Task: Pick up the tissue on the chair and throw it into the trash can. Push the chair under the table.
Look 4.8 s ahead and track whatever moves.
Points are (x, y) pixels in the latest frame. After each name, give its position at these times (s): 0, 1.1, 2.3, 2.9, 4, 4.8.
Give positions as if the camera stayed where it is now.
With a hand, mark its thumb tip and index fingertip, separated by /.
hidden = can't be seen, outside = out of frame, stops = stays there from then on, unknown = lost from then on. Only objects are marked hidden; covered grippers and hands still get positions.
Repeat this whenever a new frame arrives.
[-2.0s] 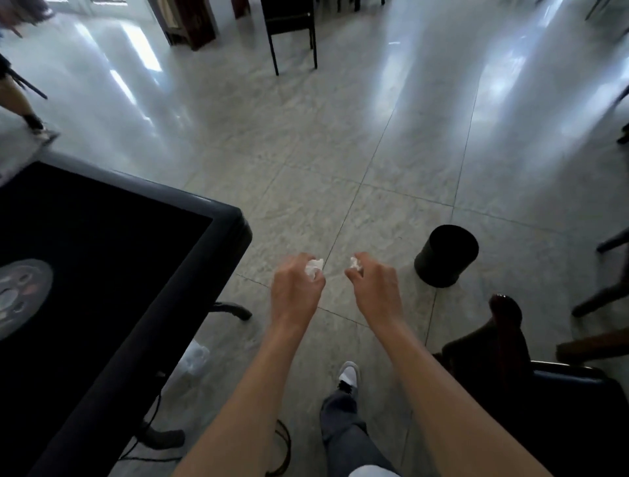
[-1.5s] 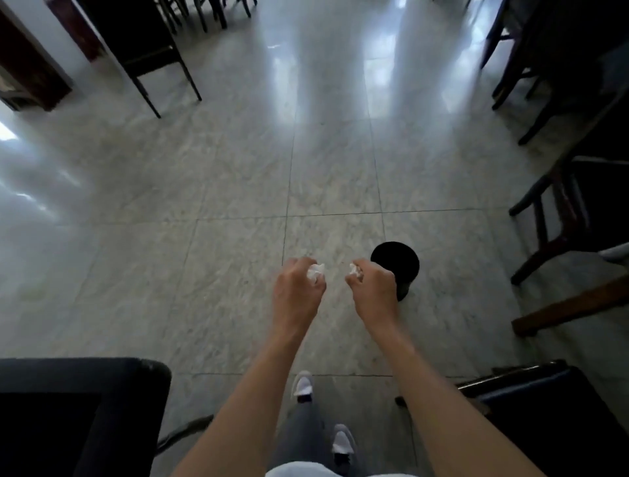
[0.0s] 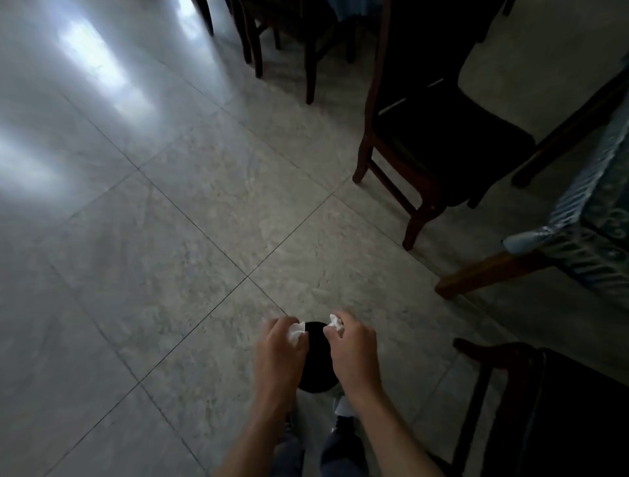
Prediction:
crumpled white tissue: (296, 331) (309, 348) hidden hidden hidden hidden
crumpled white tissue: (335, 323) (328, 352) hidden hidden hidden hidden
left hand: (304, 333)/(299, 320) (314, 349)/(310, 342) (315, 347)/(307, 344) (311, 331)/(298, 312) (394, 259)/(353, 183) (242, 119)/(230, 92)
right hand: (329, 324)/(332, 311) (323, 352)/(328, 349) (320, 354)/(327, 349) (326, 330)/(341, 315) (435, 245)/(491, 183) (291, 119)/(321, 98)

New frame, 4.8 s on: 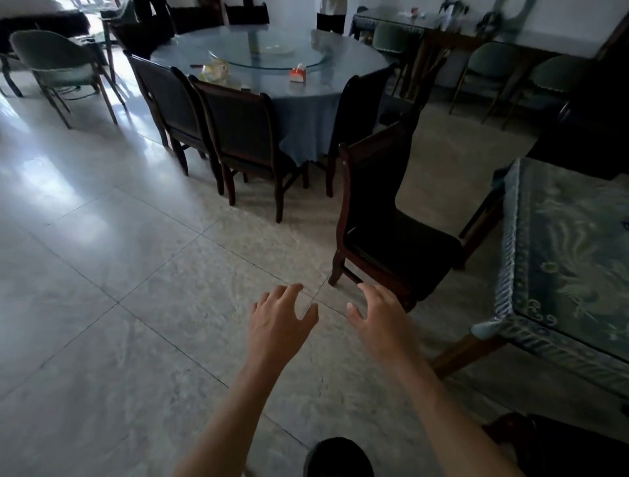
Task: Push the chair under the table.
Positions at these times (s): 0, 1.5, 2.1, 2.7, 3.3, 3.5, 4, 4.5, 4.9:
left hand: (318, 303)/(301, 282) (311, 123)/(311, 115) (349, 104)/(355, 103) (407, 105)/(418, 105) (410, 109)/(425, 115) (402, 111)/(412, 119) (393, 126)/(385, 129) (398, 131)/(394, 141) (394, 133)/(396, 141)
right hand: (351, 300)/(360, 282) (324, 127)/(336, 128) (356, 118)/(370, 124) (408, 118)/(422, 126) (399, 119)/(405, 130) (387, 118)/(387, 130) (368, 139)/(367, 148) (371, 147)/(368, 157) (370, 147)/(369, 150)

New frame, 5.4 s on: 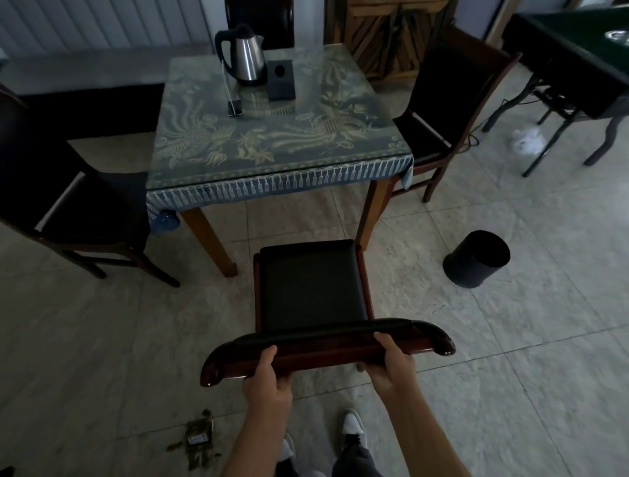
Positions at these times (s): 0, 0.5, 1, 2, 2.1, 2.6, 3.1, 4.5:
dark wooden chair with black padding: (316, 313) (314, 311) (313, 304) (305, 258) (305, 257) (303, 250) (302, 248) (295, 240)
left hand: (280, 346)/(269, 348) (280, 343)/(274, 343) (281, 329)/(278, 326) (273, 252)/(265, 254) (273, 251)/(265, 253) (270, 239)/(262, 242) (269, 233)/(262, 238) (293, 180)/(261, 143)
right hand: (372, 337)/(375, 335) (376, 325)/(372, 318) (371, 309)/(369, 303) (352, 240)/(354, 240) (351, 237)/(353, 236) (346, 224)/(348, 223) (343, 219)/(348, 217) (353, 169)/(363, 134)

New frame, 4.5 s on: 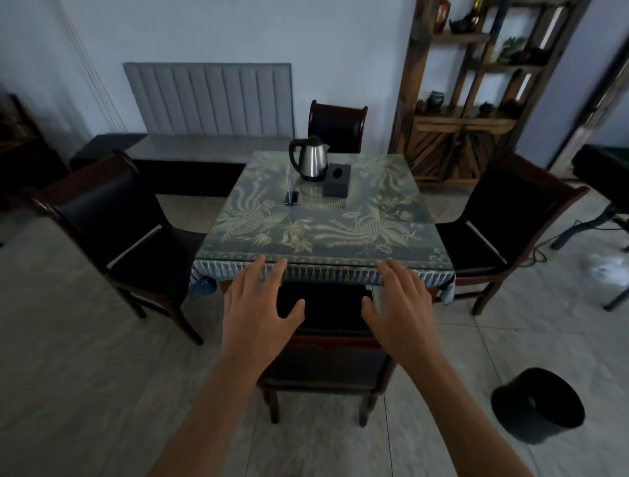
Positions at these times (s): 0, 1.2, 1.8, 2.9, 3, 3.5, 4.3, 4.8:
dark wooden chair with black padding: (128, 241) (128, 241) (128, 241) (128, 241) (128, 241) (128, 241) (128, 241) (140, 233)
left hand: (301, 300)/(280, 260) outside outside outside outside (23, 124)/(32, 124) (89, 137)/(101, 139) (104, 157)/(102, 161)
right hand: (365, 299)/(382, 265) (41, 232)/(58, 211) (1, 185)/(12, 180) outside outside/(2, 137) (46, 136)/(58, 131) (69, 145)/(75, 146) (63, 173)/(64, 176)

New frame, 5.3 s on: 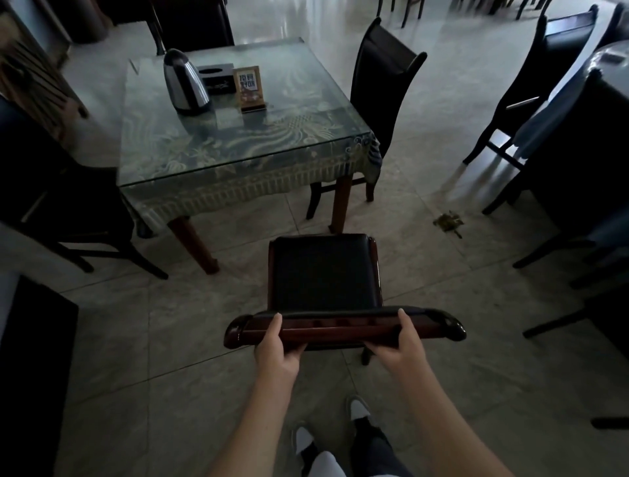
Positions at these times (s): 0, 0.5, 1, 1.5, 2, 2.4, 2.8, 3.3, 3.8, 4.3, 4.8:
dark wooden chair with black padding: (330, 300) (329, 300) (307, 303) (306, 296) (300, 276) (294, 262) (286, 248) (282, 238) (282, 235) (281, 232) (275, 235)
left hand: (285, 314)/(281, 318) (287, 322)/(275, 319) (270, 330)/(260, 331) (265, 321)/(257, 322) (262, 291)/(254, 294) (254, 266)/(246, 272) (244, 245)/(238, 251) (238, 228)/(233, 236) (236, 217)/(231, 228) (238, 215)/(233, 225) (257, 206)/(239, 191)
right hand: (393, 308)/(387, 317) (383, 318)/(384, 318) (361, 304)/(361, 303) (359, 294)/(359, 291) (350, 264)/(351, 263) (337, 241)/(338, 242) (324, 224)/(326, 225) (315, 209)/(319, 213) (312, 199)/(319, 205) (318, 201)/(319, 207) (307, 185)/(306, 174)

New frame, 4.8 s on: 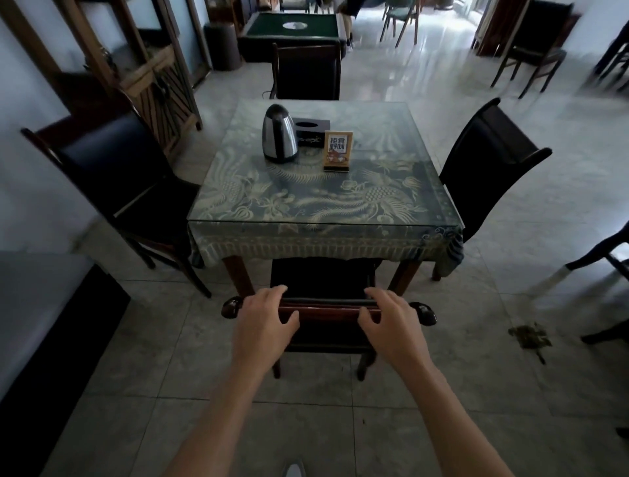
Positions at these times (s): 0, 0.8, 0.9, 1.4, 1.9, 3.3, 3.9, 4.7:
left hand: (298, 311)/(284, 286) (226, 268)/(207, 232) (196, 266)/(178, 231) (37, 257)/(10, 235) outside outside (21, 83)/(14, 74) (43, 74)/(51, 64)
right hand: (362, 307)/(365, 288) (287, 260)/(299, 224) (253, 254)/(265, 217) (96, 237)/(101, 204) (33, 173)/(36, 147) (21, 97)/(24, 84) (38, 88)/(46, 78) (53, 84)/(68, 78)

